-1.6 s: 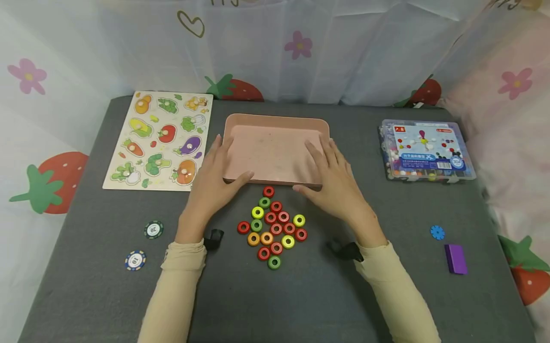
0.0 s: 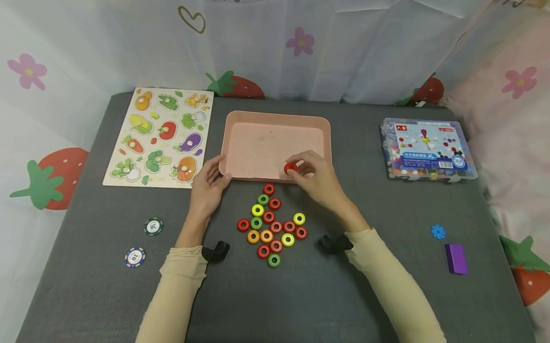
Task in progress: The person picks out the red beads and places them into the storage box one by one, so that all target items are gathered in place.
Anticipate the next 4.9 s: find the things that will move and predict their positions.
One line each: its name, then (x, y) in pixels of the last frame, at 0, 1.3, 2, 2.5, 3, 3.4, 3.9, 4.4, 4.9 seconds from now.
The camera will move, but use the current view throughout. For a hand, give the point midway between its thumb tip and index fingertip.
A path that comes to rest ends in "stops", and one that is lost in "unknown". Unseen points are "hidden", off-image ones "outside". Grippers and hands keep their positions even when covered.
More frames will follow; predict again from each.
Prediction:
red ring bead: (290, 168) (269, 173) stops
red ring bead: (274, 203) (274, 203) (277, 201) (290, 157) (284, 154) (286, 158) (280, 165) stops
right hand: (283, 169) (268, 194) (272, 201) (282, 160) (279, 154) (281, 159) (276, 165) (266, 192) (270, 198)

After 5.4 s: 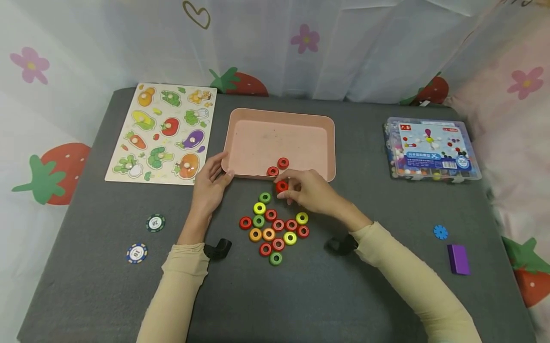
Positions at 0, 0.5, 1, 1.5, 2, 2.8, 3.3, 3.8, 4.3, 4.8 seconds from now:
red ring bead: (282, 187) (297, 155) (294, 161) stops
red ring bead: (271, 215) (271, 215) (271, 215) (271, 215) (271, 215) (271, 211) (295, 157) (302, 154) (297, 154) (297, 153)
right hand: (274, 190) (287, 160) (285, 162) (286, 158) (268, 203) (266, 208) (288, 157) (297, 154) (296, 155) (278, 184)

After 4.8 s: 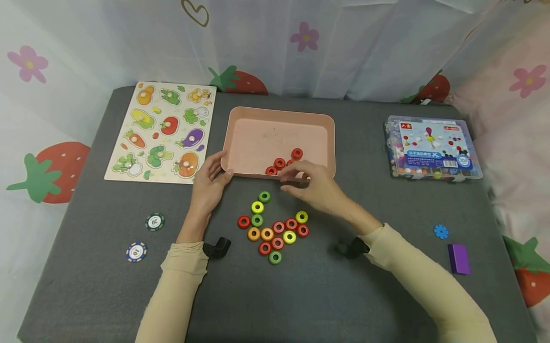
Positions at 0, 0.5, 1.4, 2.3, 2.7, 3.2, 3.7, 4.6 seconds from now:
red ring bead: (278, 227) (278, 227) (288, 177) (300, 163) (301, 156) stops
red ring bead: (290, 224) (290, 224) (290, 224) (290, 224) (290, 224) (290, 224) (288, 220) (302, 169)
right hand: (278, 183) (273, 223) (281, 179) (298, 166) (290, 188) (285, 222) (282, 217) (294, 170)

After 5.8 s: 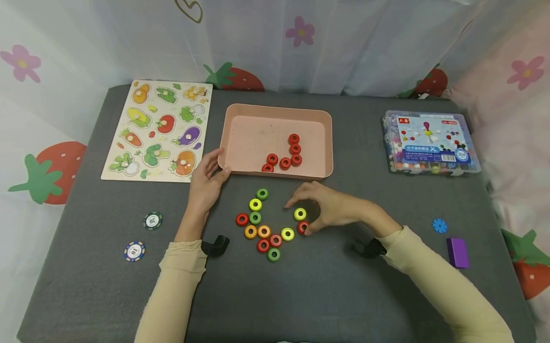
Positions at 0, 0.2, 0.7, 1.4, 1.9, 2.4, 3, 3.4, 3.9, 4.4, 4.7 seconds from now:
red ring bead: (303, 228) (303, 228) (292, 217) (298, 164) (289, 162) (289, 166) stops
red ring bead: (275, 240) (275, 240) (275, 240) (275, 240) (275, 240) (275, 240) (274, 239) (272, 218) (295, 156) (291, 161) (287, 160)
right hand: (291, 216) (293, 222) (288, 216) (294, 167) (292, 162) (276, 182) (272, 236) (269, 215) (290, 160) (291, 162) (288, 165)

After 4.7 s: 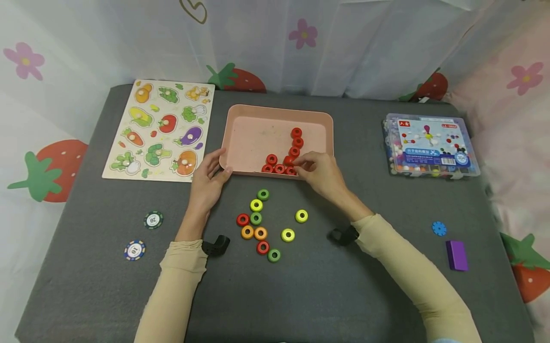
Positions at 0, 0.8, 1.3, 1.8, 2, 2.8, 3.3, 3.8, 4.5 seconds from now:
red ring bead: (242, 220) (242, 220) (242, 220) (239, 225) (239, 224) (278, 166) (293, 160) stops
right hand: (290, 166) (274, 173) (248, 212) (243, 219) (241, 221) (274, 171) (291, 161) (281, 173) (260, 241)

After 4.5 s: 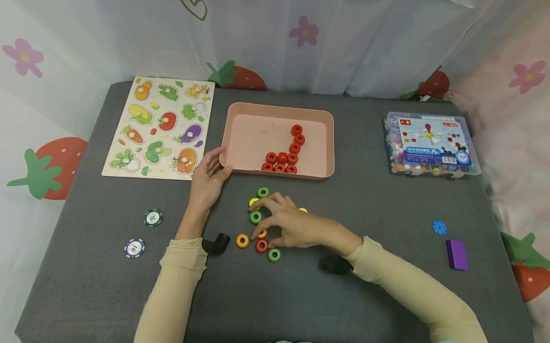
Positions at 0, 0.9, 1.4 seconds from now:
red ring bead: (261, 246) (299, 155) (301, 159)
right hand: (259, 239) (291, 160) (295, 161)

